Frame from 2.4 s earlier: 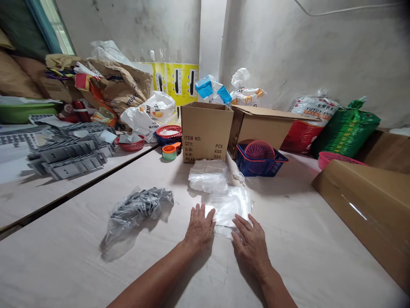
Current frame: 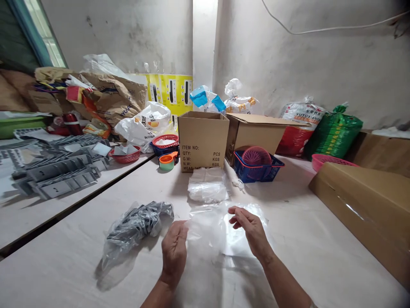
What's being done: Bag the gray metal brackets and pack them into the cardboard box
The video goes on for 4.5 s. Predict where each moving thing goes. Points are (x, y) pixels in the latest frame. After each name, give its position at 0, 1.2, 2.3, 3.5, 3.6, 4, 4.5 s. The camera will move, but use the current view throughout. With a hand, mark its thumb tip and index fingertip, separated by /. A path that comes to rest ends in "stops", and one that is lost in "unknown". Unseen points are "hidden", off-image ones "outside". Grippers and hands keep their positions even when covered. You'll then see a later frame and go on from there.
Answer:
clear plastic bag: (206, 240) (195, 230) (193, 228) (232, 226) stops
stack of clear plastic bags: (245, 235) (237, 232) (231, 226) (233, 232) stops
left hand: (185, 228)/(190, 227) (174, 218)/(178, 219) (172, 218)/(176, 220) (202, 229)/(205, 227) (206, 230)/(208, 228) (207, 234)/(209, 237) (210, 239)/(214, 237)
right hand: (239, 213)/(229, 211) (222, 215)/(221, 207) (244, 228)/(246, 216) (230, 245)/(242, 222) (230, 243)/(241, 225) (247, 236)/(244, 241) (241, 240)/(240, 234)

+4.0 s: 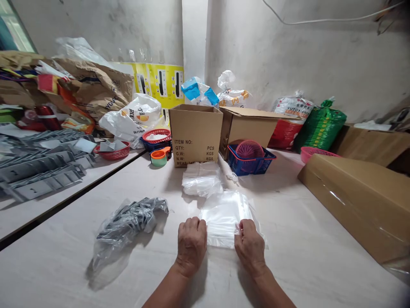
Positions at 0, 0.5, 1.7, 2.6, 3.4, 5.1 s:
left hand: (202, 227)/(204, 229) (205, 231)/(209, 229) (205, 233)/(208, 228) (202, 242)/(208, 240) (201, 239)/(207, 235) unknown
right hand: (241, 226)/(239, 231) (236, 230)/(235, 225) (238, 238)/(237, 236) (237, 243)/(233, 237) (239, 240)/(236, 235) unknown

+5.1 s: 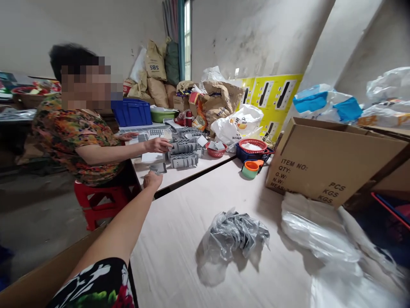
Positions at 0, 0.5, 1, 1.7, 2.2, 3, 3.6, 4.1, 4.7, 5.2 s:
gray metal bracket: hidden (161, 168) outside hidden hidden hidden hidden hidden hidden hidden

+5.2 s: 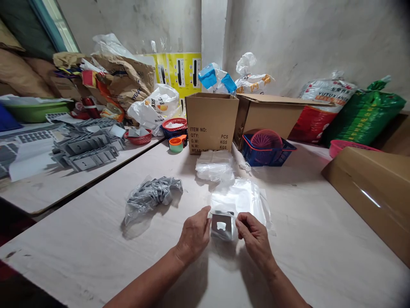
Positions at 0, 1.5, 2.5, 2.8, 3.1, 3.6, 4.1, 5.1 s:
clear plastic bag: (231, 214) (224, 231) (220, 239) (219, 230) (225, 239) (227, 250) (230, 254) (222, 249)
gray metal bracket: (222, 226) (222, 233) (219, 239) (217, 227) (222, 233) (223, 239) (225, 245) (219, 243)
left hand: (208, 218)/(213, 209) (211, 221)/(213, 226) (213, 221)/(224, 227) (217, 231)/(213, 213) (217, 241)/(209, 213) (206, 224)/(209, 215) (208, 224)/(208, 223) (214, 237)/(214, 218)
right hand: (239, 221)/(239, 226) (235, 230)/(234, 238) (242, 235)/(236, 239) (234, 236)/(234, 216) (240, 236)/(231, 229) (238, 242)/(234, 238) (237, 244)/(233, 243) (234, 240)/(232, 243)

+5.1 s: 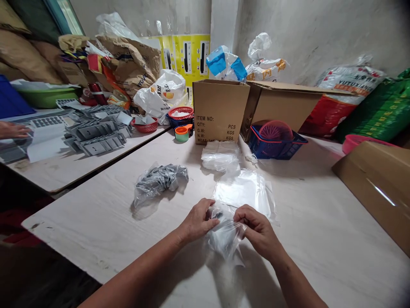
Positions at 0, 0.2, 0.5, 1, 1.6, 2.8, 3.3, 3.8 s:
clear plastic bag: (225, 234) (225, 236) (222, 238) (224, 242) (218, 225) (198, 199) (190, 186) (184, 177)
gray metal bracket: (223, 228) (223, 230) (220, 232) (222, 233) (218, 225) (198, 202) (190, 188) (184, 177)
left hand: (218, 222)/(218, 205) (219, 221)/(220, 205) (222, 251)/(220, 214) (217, 245)/(224, 236) (217, 245)/(221, 248) (174, 170)/(173, 167) (172, 169)/(173, 171) unknown
right hand: (238, 226)/(236, 229) (237, 228)/(237, 230) (237, 222)/(239, 227) (242, 232)/(235, 229) (232, 242)/(226, 244) (203, 202)/(205, 205) unknown

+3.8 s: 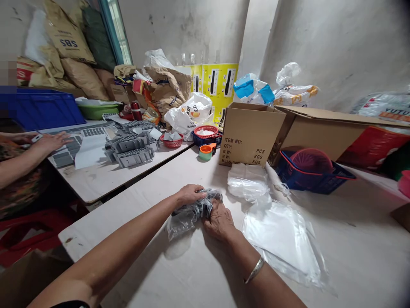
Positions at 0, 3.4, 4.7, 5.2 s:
bunch of bagged gray brackets: (192, 212) (211, 215) stops
right hand: (207, 217)/(209, 200) (254, 294)/(247, 275) (284, 250)/(276, 245) (275, 251)/(274, 255)

